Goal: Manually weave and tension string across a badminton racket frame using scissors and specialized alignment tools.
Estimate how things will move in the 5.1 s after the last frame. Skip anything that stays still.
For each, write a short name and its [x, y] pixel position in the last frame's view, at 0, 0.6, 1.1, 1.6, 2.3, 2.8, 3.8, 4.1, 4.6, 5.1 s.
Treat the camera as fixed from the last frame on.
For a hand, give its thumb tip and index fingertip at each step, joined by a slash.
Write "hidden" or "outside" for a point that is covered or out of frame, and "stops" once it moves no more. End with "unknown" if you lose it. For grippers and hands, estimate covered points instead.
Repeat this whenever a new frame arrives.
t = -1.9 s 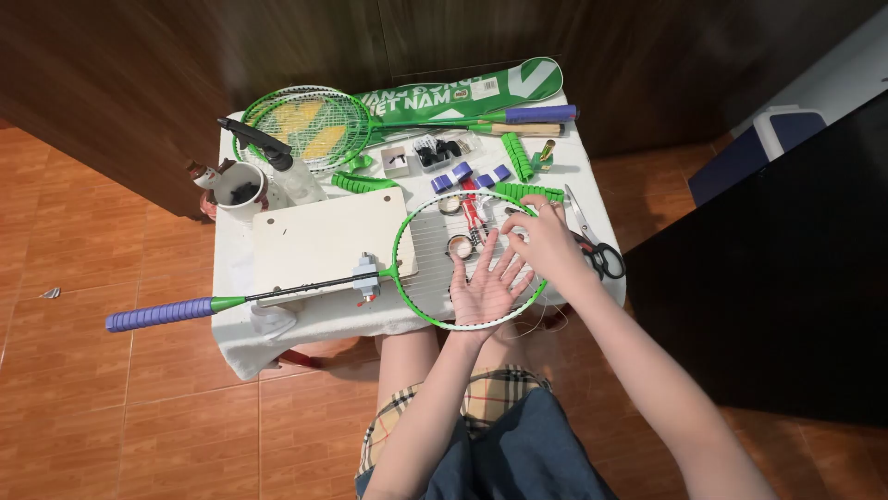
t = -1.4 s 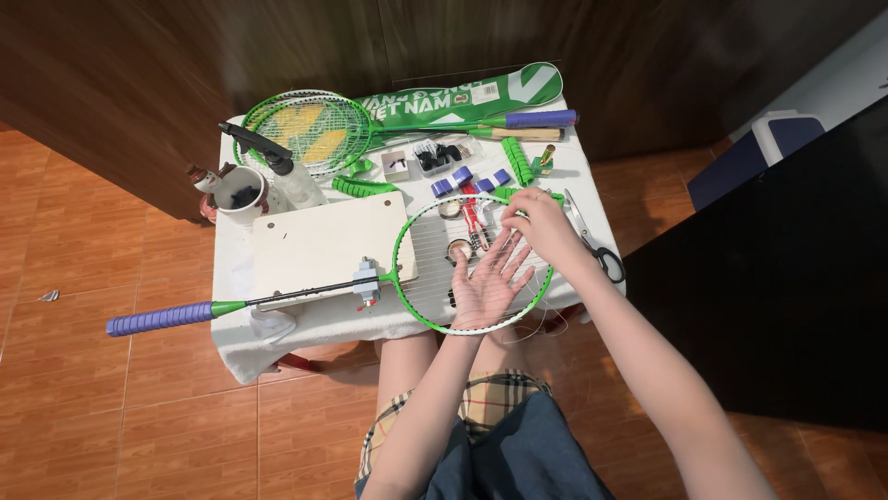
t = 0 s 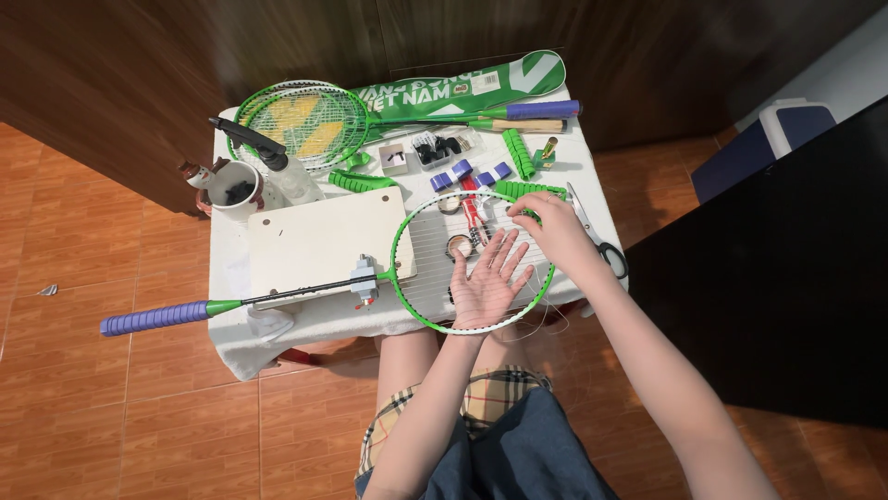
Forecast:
left hand: [451, 247]/[503, 231] [452, 241]/[514, 229] [457, 237]/[516, 227] [457, 242]/[513, 232] [449, 240]/[498, 220] [446, 239]/[503, 225] [445, 239]/[498, 220] [448, 234]/[509, 221] [453, 232]/[515, 220] [457, 228]/[516, 216]
right hand: [515, 220]/[514, 214] [523, 216]/[520, 215] [520, 206]/[522, 198] [511, 229]/[512, 219] [511, 226]/[507, 218] [506, 223]/[508, 216] [507, 215]/[501, 210] [510, 208]/[508, 206] [521, 194]/[520, 194] [518, 204]/[516, 200]

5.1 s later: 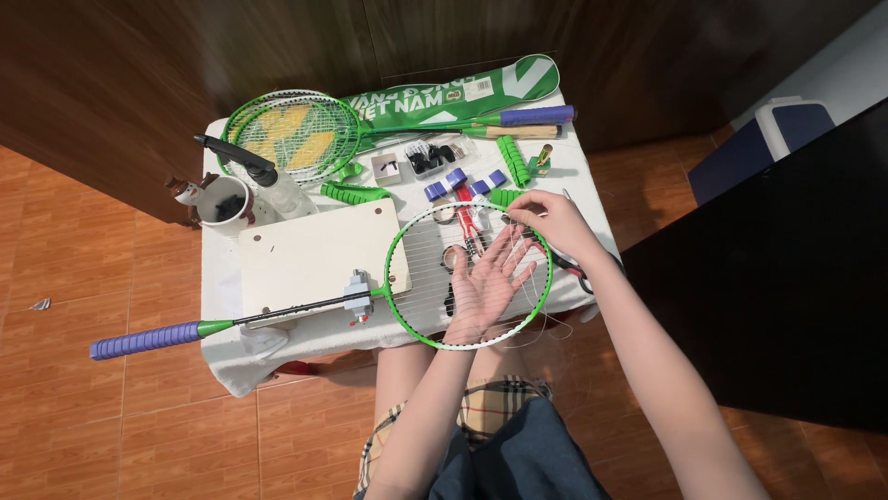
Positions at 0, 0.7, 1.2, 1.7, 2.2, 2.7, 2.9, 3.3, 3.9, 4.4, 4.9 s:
left hand: [451, 242]/[511, 228] [474, 385]/[488, 396] [518, 226]/[511, 213] [505, 224]/[504, 219] [506, 225]/[503, 228] [508, 225]/[502, 226] stops
right hand: [512, 216]/[511, 212] [520, 210]/[518, 210] [519, 209]/[518, 209] [535, 191]/[524, 193] [538, 189]/[524, 194] [538, 212]/[531, 215] [533, 222]/[532, 221] stops

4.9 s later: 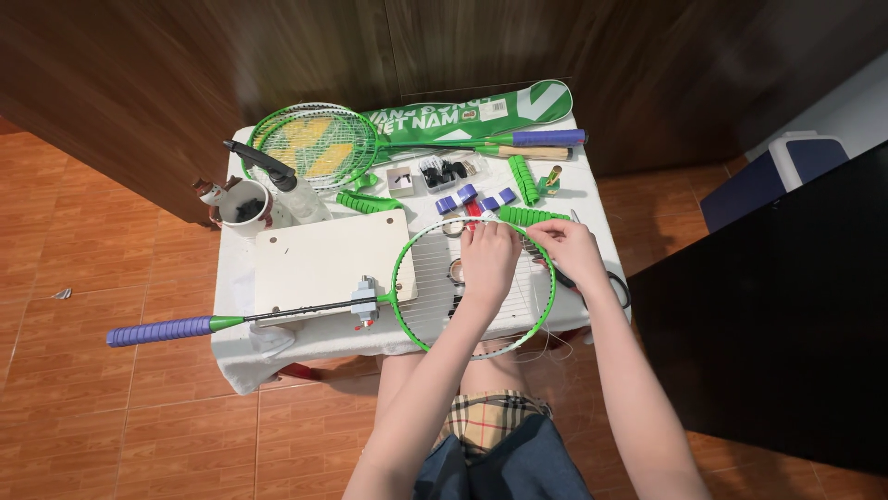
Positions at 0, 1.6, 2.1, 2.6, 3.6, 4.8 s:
thin white racket string: [524, 232] [675, 171] [518, 212] [601, 183] [516, 217] [481, 251]
left hand: [514, 235]/[507, 238] [393, 256]/[393, 259] [392, 257]/[392, 260] [393, 256]/[394, 260] [391, 254]/[391, 258] [470, 271]/[468, 246]
right hand: [533, 233]/[532, 231] [846, 104]/[843, 104] [519, 218]/[516, 207] [634, 175]/[653, 168] [514, 217]/[515, 216] [512, 257]/[495, 254]

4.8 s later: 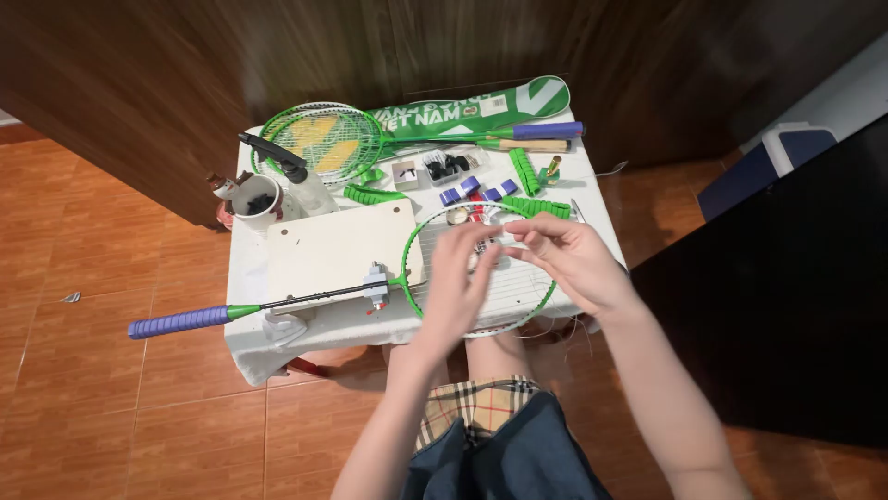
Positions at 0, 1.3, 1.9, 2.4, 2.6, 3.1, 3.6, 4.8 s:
black-handled scissors: hidden [594, 254] [632, 281] [668, 278] [573, 296] [500, 276] [496, 274] [677, 240]
thin white racket string: [502, 232] [466, 258] [479, 234] [474, 224] [462, 220] [475, 234] [475, 233] [464, 238]
left hand: [492, 251]/[489, 228] [451, 264]/[465, 258] [464, 244]/[480, 236] [463, 235]/[476, 230] [457, 228]/[467, 225] [474, 242]/[476, 257] [473, 241]/[476, 255] [455, 245]/[466, 251]
right hand: [532, 237]/[515, 235] [597, 284]/[615, 270] [631, 293]/[653, 283] [661, 346]/[666, 325] [571, 337]/[563, 328] [489, 338]/[491, 308] [483, 335]/[489, 314] [680, 278]/[696, 267]

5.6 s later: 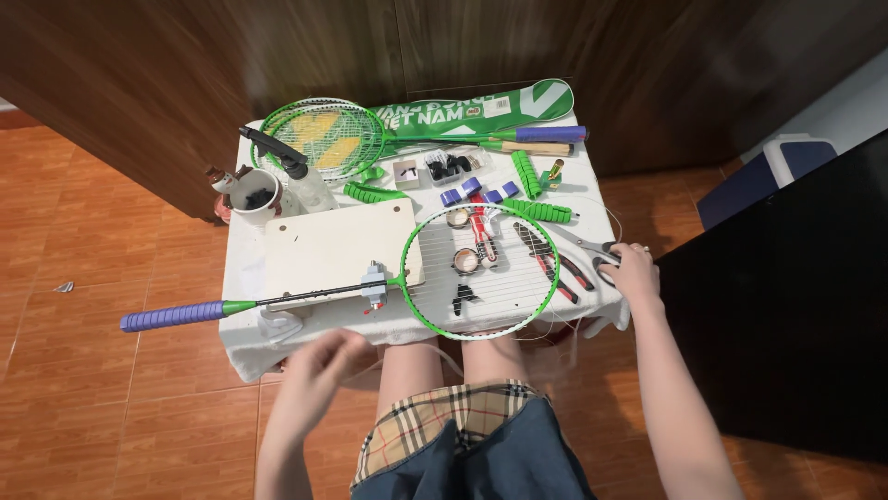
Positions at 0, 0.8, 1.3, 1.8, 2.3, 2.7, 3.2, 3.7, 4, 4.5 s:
thin white racket string: [388, 356] [532, 203] [656, 159] [631, 295] [583, 180] [685, 171] [513, 211] [721, 190] [597, 345] [563, 185]
left hand: [366, 347]/[371, 352] [401, 237]/[396, 235] [397, 246]/[397, 237] [398, 242]/[396, 236] stops
right hand: [601, 267]/[613, 250] [532, 205]/[532, 201] [698, 145]/[711, 152] [580, 186]/[576, 170] [590, 177]/[583, 178] [754, 175]/[785, 169] [514, 211]/[519, 215] [749, 181]/[775, 190] [615, 181]/[610, 173] [570, 183]/[571, 182]

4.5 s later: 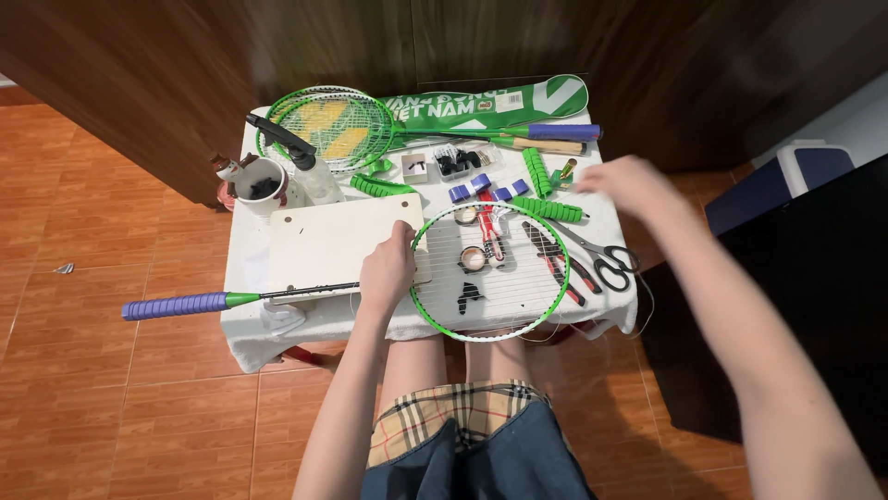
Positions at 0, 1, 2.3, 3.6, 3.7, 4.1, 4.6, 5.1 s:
thin white racket string: [576, 189] [564, 194] [671, 170] [667, 173] [635, 206] [534, 212] [582, 185] [527, 198]
right hand: [584, 187]/[584, 185] [574, 194]/[574, 193] [711, 157]/[721, 161] [683, 165]/[695, 158] [645, 167]/[648, 155] [533, 211]/[529, 211] [590, 189]/[596, 179] [540, 176]/[526, 190]

